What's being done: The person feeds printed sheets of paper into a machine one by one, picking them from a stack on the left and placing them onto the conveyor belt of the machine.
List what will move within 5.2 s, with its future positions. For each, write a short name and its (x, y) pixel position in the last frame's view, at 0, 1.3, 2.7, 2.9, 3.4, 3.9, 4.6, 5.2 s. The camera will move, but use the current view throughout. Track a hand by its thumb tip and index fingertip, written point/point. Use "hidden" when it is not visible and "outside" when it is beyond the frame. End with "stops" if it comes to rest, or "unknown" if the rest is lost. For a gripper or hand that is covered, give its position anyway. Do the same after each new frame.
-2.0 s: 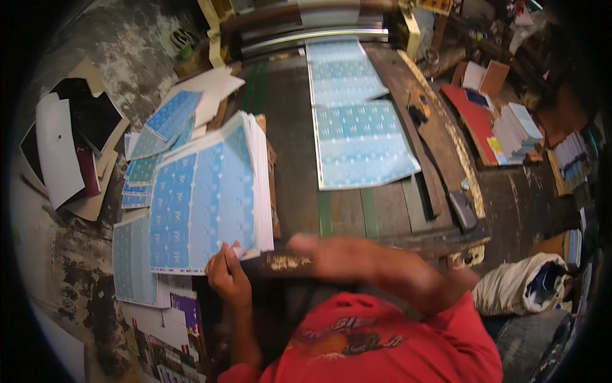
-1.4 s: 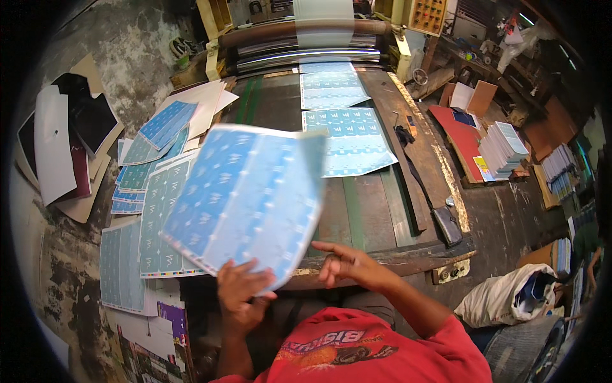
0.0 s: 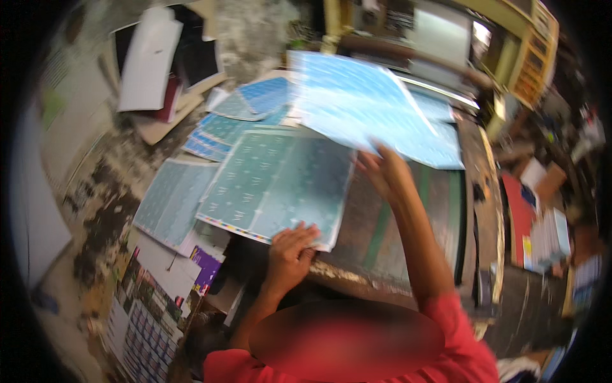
blue printed sheet: (368, 107) (215, 103) stops
teal printed sheet: (277, 187) (434, 165) (438, 117) stops
teal printed sheet: hidden (292, 175) (442, 172) (437, 160) stops
teal printed sheet: hidden hidden (302, 173) (293, 173) (415, 231) (424, 219) (447, 117) (447, 117)
teal printed sheet: hidden hidden hidden hidden (283, 183) (283, 183) (385, 217) (418, 259)
left hand: (311, 241)/(314, 227) (309, 254)/(312, 236) (312, 247)/(311, 234) (308, 242)/(311, 227) (323, 253)/(324, 229) (325, 245)/(322, 231) (348, 291)/(367, 277) (323, 253)/(319, 233)
right hand: (379, 140)/(365, 142) (425, 186)/(412, 188) (428, 207)/(413, 211) (423, 212)/(410, 213) (402, 275)/(393, 276) (425, 247)/(411, 250) (411, 273)/(399, 269) (405, 304)/(389, 307)

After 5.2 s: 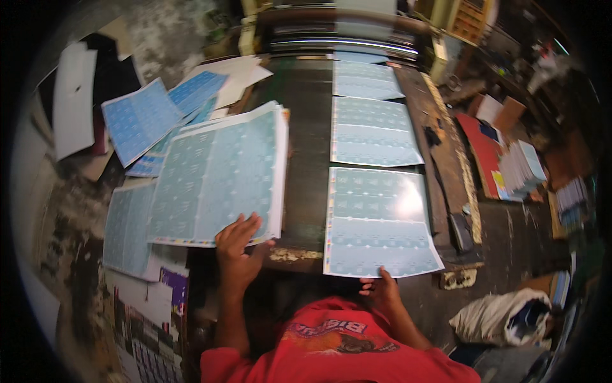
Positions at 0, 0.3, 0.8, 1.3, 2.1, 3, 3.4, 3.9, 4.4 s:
teal printed sheet: (378, 222) (370, 205) (385, 96) stops
teal printed sheet: (215, 182) (215, 182) (311, 188) (374, 238) (381, 220) (379, 181) (365, 66) stops
teal printed sheet: hidden hidden (211, 181) (211, 181) (211, 181) (218, 175) (287, 171) (376, 223) (381, 214)
left hand: (272, 241)/(261, 221) (263, 228)/(260, 217) (318, 286)/(324, 269) (276, 239)/(262, 217) (246, 222)/(240, 207) (259, 228)/(258, 215) (301, 265)/(302, 256) (277, 239)/(261, 216) (266, 232)/(260, 217)
right hand: (383, 267)/(368, 273) (393, 248)/(381, 248) (399, 244)/(378, 233) (379, 283)/(368, 286) (387, 272)/(372, 271) (386, 183)/(396, 173) (373, 224)/(354, 217) (374, 269)/(363, 272) (393, 261)/(374, 263)

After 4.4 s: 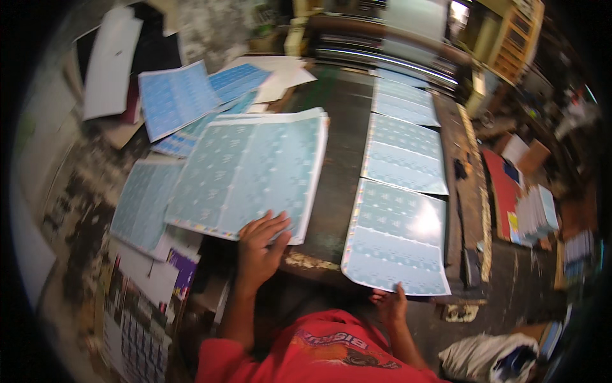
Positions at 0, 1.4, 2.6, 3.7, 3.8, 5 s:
teal printed sheet: (398, 237) (412, 91) stops
teal printed sheet: (247, 177) (393, 256) (420, 136) stops
teal printed sheet: hidden (250, 179) (226, 191) (398, 282) (400, 282) (408, 141)
left hand: (290, 237)/(286, 221) (291, 245)/(286, 222) (289, 231)/(288, 219) (292, 242)/(287, 225) (292, 242)/(287, 225) (259, 221)/(265, 214)
right hand: (401, 284)/(383, 283) (382, 304)/(371, 305) (396, 283)/(392, 271) (380, 318)/(369, 319) (381, 318)/(369, 318) (374, 312)/(378, 302)

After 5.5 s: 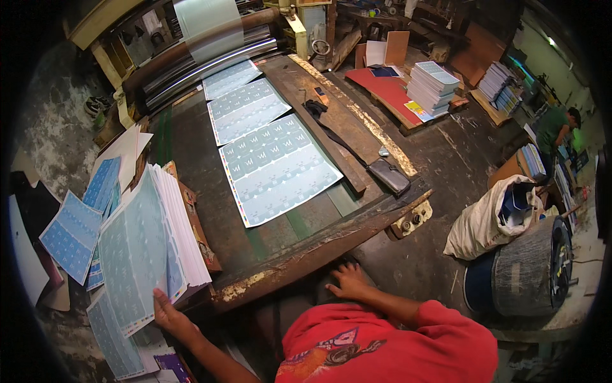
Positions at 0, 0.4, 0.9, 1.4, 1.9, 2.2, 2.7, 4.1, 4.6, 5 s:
teal printed sheet: (136, 254) (236, 225) (295, 234) (278, 197) (201, 100) stops
teal printed sheet: hidden (136, 265) (136, 265) (134, 267) (192, 237) (275, 221) (312, 240) (239, 208) (271, 157) (206, 91)
teal printed sheet: hidden hidden hidden hidden (117, 290) (117, 290) (140, 261) (140, 274) (130, 268) (141, 248)
left hand: (157, 291)/(163, 281) (264, 317)/(258, 302) (196, 286)/(180, 276) (156, 292)/(163, 282) (259, 323)/(252, 307) (213, 287)/(183, 275) (164, 272)/(156, 270) (181, 305)/(182, 300) (183, 302)/(181, 294) (212, 308)/(208, 301)
right hand: (328, 287)/(333, 272) (306, 254)/(294, 255) (329, 268)/(321, 278) (326, 229)/(314, 234) (319, 243)/(295, 241) (322, 254)/(315, 261) (347, 284)/(339, 293) outside (257, 181)/(264, 162) (263, 224)/(245, 227)

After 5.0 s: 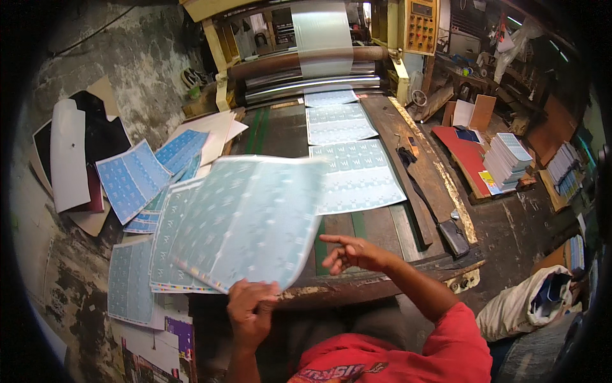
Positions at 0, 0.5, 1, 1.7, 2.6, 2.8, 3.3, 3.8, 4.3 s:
teal printed sheet: (251, 222) (352, 244) (365, 221) (362, 188) (350, 138) stops
teal printed sheet: (167, 244) (167, 244) (167, 244) (167, 244) (347, 232) (371, 244) (364, 208) (310, 120) (310, 120)
teal printed sheet: hidden hidden hidden hidden (214, 229) (214, 229) (213, 226) (319, 218) (366, 260)
teal printed sheet: hidden hidden hidden hidden hidden hidden hidden (202, 243) (218, 228)
left hand: (275, 299)/(272, 292) outside outside (273, 362)/(261, 311) (283, 292)/(259, 258) (266, 279)/(252, 260) (223, 274)/(227, 266) (295, 314)/(291, 302) (262, 284)/(249, 266)
right hand: (347, 244)/(324, 241) (368, 274)/(359, 280) (372, 249)/(361, 256) (366, 214)/(353, 220) (366, 277)/(358, 284) (372, 288)/(362, 295) (371, 244)/(359, 250) (363, 264)/(342, 260) (374, 306)/(365, 311)

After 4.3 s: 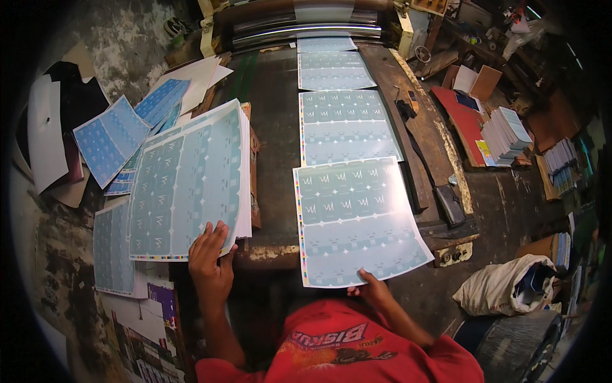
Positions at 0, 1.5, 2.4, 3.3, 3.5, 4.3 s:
teal printed sheet: (356, 222) (308, 92) stops
teal printed sheet: (186, 187) (292, 191) (359, 215) (358, 172) stops
teal printed sheet: hidden (159, 204) (181, 190) (226, 179) (295, 198) (357, 221)
left hand: (239, 248)/(223, 228) (298, 302)/(299, 283) (229, 240)/(228, 225) (260, 275)/(261, 264) (301, 305)/(295, 284) (228, 231)/(225, 232)
right hand: (361, 270)/(352, 274) (372, 246)/(355, 229) (373, 262)/(358, 266) (379, 240)/(360, 230) (374, 247)/(356, 236) (371, 273)/(361, 276)

